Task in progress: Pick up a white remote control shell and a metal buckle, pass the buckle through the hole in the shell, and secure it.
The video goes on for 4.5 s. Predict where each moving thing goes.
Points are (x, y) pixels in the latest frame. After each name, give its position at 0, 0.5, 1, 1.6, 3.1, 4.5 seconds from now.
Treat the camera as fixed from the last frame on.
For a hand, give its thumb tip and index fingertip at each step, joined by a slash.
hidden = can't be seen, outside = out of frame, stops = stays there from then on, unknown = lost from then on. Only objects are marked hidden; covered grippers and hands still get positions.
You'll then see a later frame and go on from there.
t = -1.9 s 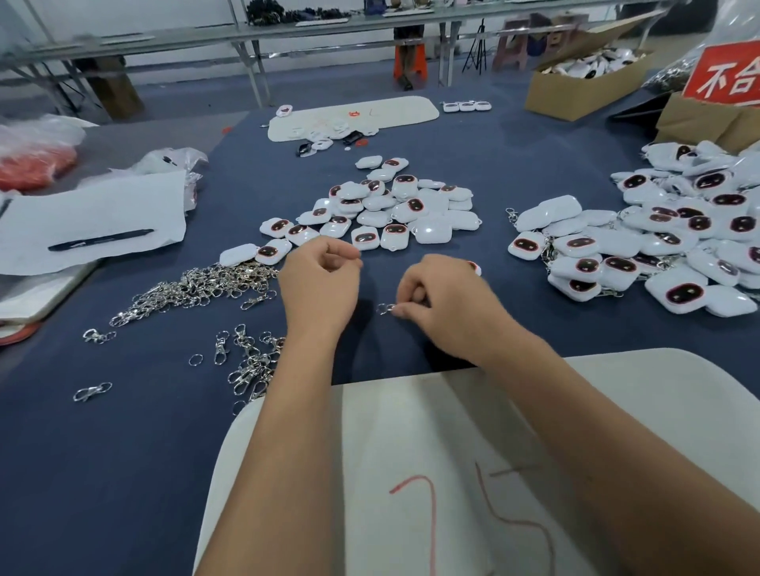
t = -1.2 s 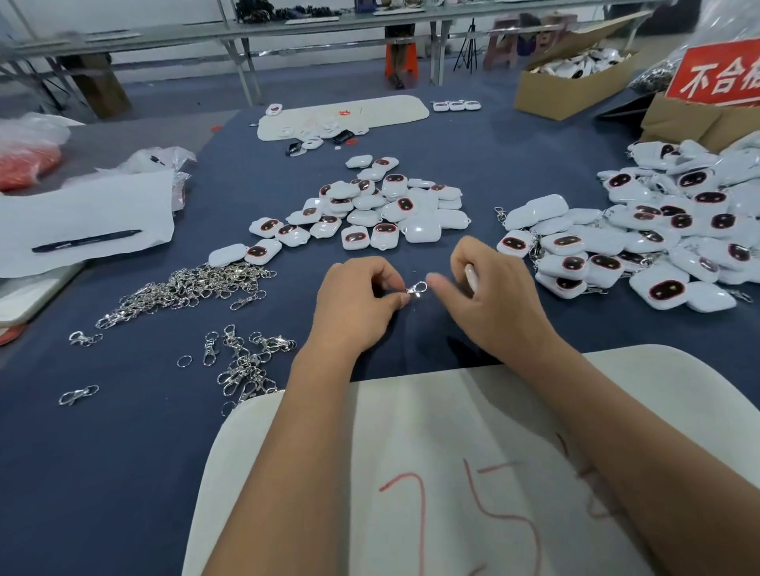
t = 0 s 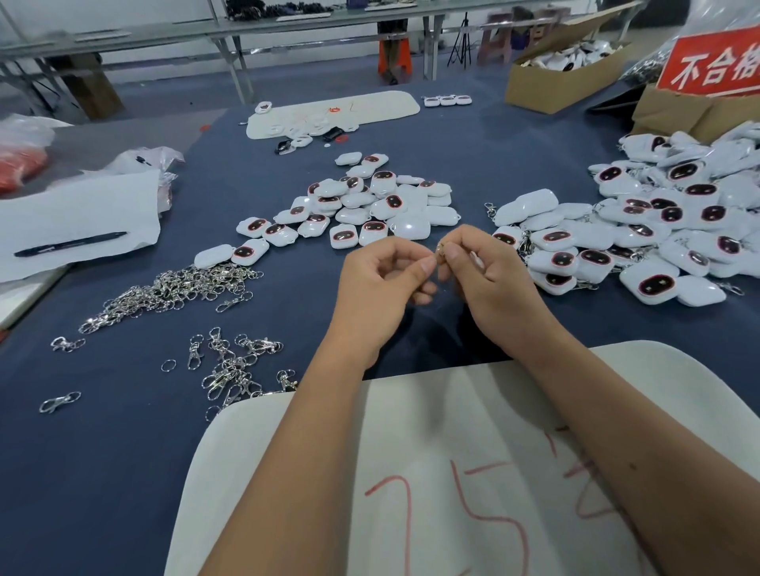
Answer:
metal buckle with ring: (438, 253) (436, 252) (435, 255) (443, 256) (437, 267) (454, 288)
left hand: (426, 263)/(432, 265) (426, 259)/(435, 263) (426, 261)/(434, 264) (427, 262)/(434, 269) (422, 249)/(432, 261) (435, 275)/(447, 286)
right hand: (450, 249)/(443, 269) (445, 252)/(439, 268) (449, 251)/(439, 264) (443, 258)/(433, 252) (442, 250)/(438, 253) (472, 234)/(476, 255)

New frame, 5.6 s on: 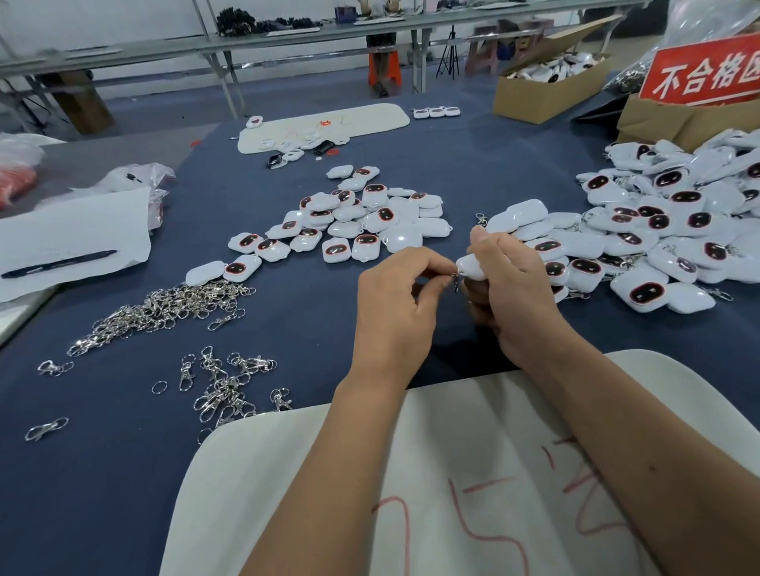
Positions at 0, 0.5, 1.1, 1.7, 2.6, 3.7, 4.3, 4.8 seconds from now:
white remote control shell: (474, 267) (461, 260) (464, 255) (456, 255) (453, 252) (452, 253) (526, 239) (526, 239)
metal buckle with ring: (457, 284) (429, 281) (436, 268) (423, 260) (423, 262) (419, 259) hidden hidden
left hand: (440, 278)/(455, 272) (414, 270)/(425, 270) (430, 268)/(433, 261) (417, 267)/(416, 259) (410, 266)/(425, 270) (414, 266)/(415, 257) (415, 281)/(384, 236) (318, 290)/(323, 282)
right hand: (474, 227)/(489, 266) (449, 250)/(448, 252) (444, 251)/(453, 246) (441, 263)/(445, 246) (443, 261)/(442, 243) (441, 263)/(439, 243) (488, 244)/(540, 214) (401, 289)/(380, 257)

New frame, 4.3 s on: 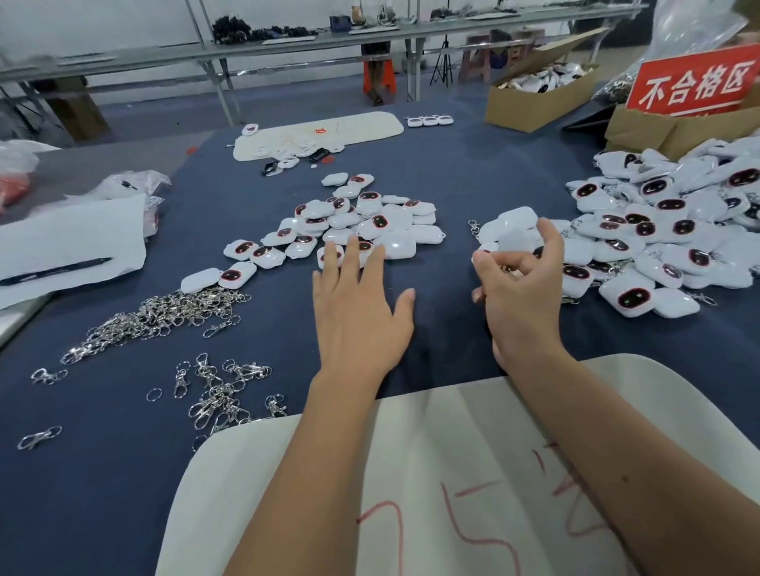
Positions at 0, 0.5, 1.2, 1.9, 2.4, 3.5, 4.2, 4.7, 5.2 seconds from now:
white remote control shell: (365, 249) (365, 249) (356, 290) (432, 289) (453, 277) (448, 278) (445, 305) (449, 276) (444, 282)
bunch of metal buckles: (247, 372) (247, 372) (282, 391) (384, 315) (385, 303) (411, 292) (407, 293) (412, 295) (405, 297)
left hand: (409, 288)/(378, 243) (313, 297)/(318, 289) (299, 404)/(289, 368) (387, 285)/(394, 288) (381, 278)/(383, 272) (398, 278)/(407, 282) (397, 285)/(404, 277) (408, 282)/(413, 281) (401, 276)/(401, 282)
right hand: (480, 251)/(531, 222) (395, 295)/(374, 263) (358, 294)/(357, 278) (392, 286)/(384, 272) (417, 272)/(420, 283) (417, 269)/(410, 281) (415, 279)/(412, 294) (424, 275)/(415, 284) (410, 274)/(399, 274)

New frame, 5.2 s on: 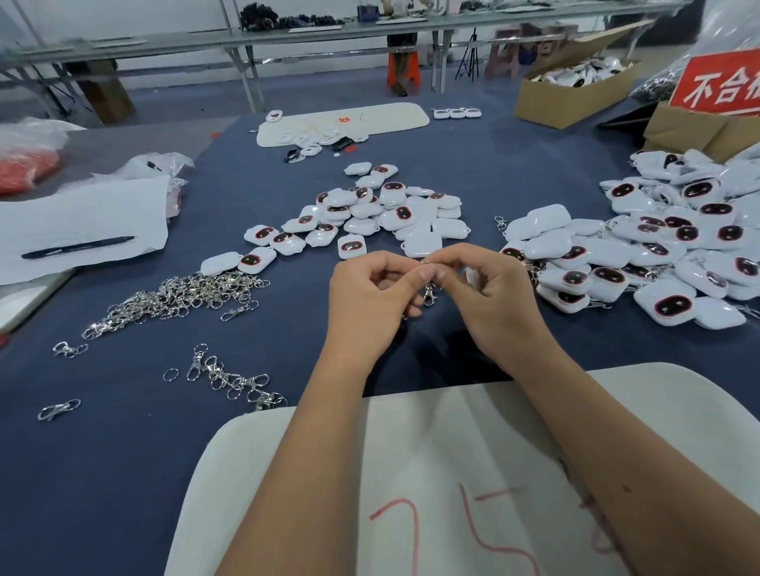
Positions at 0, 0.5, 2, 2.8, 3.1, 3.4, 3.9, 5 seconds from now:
white remote control shell: (473, 277) (469, 278) (486, 270) (485, 271) (479, 270) (476, 260) (484, 266) (484, 270)
bunch of metal buckles: (429, 291) (428, 292) (436, 277) (438, 278) (441, 282) (451, 293) (454, 296) (464, 290)
left hand: (425, 269)/(424, 275) (425, 272)/(420, 277) (424, 266)/(436, 267) (422, 257)/(434, 266) (418, 273)/(434, 281) (426, 283)/(441, 292) (427, 292)/(445, 297) (446, 283)/(461, 275)
right hand: (435, 267)/(424, 267) (429, 270)/(426, 276) (447, 260)/(441, 264) (448, 257)/(443, 265) (484, 251)/(480, 251) (480, 239)/(467, 236) (467, 248)/(465, 265) (478, 253)/(474, 265)

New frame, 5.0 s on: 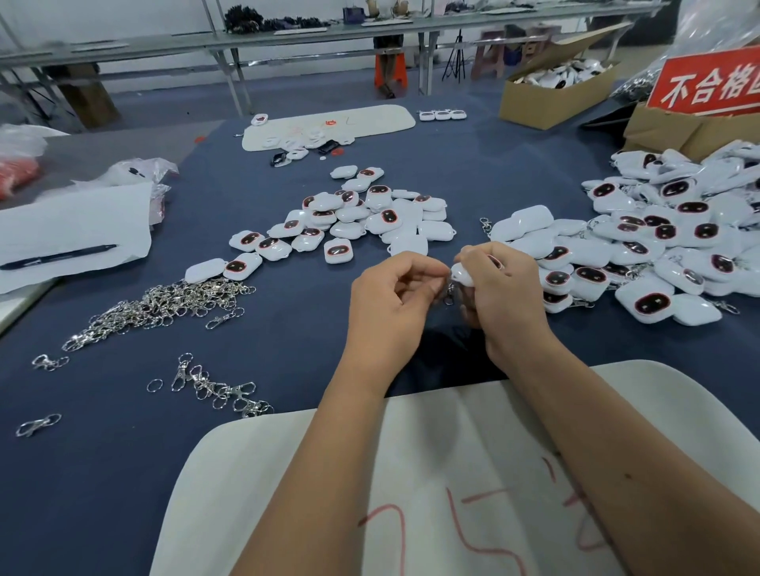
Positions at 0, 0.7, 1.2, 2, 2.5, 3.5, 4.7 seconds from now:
white remote control shell: (468, 272) (466, 270) (458, 264) (463, 259) (457, 267) (464, 264) (516, 238)
bunch of metal buckles: (449, 292) (440, 296) (433, 282) (439, 283) (433, 275) (446, 274) (425, 292)
left hand: (431, 286)/(445, 277) (422, 287)/(436, 290) (422, 279)/(428, 276) (431, 269)/(433, 263) (418, 276)/(431, 280) (426, 275)/(441, 277) (440, 290)/(435, 274)
right hand: (463, 256)/(458, 268) (459, 246)/(458, 272) (461, 245)/(451, 256) (468, 238)/(455, 247) (465, 234)/(457, 257) (478, 236)/(466, 252) (523, 231)/(526, 214)

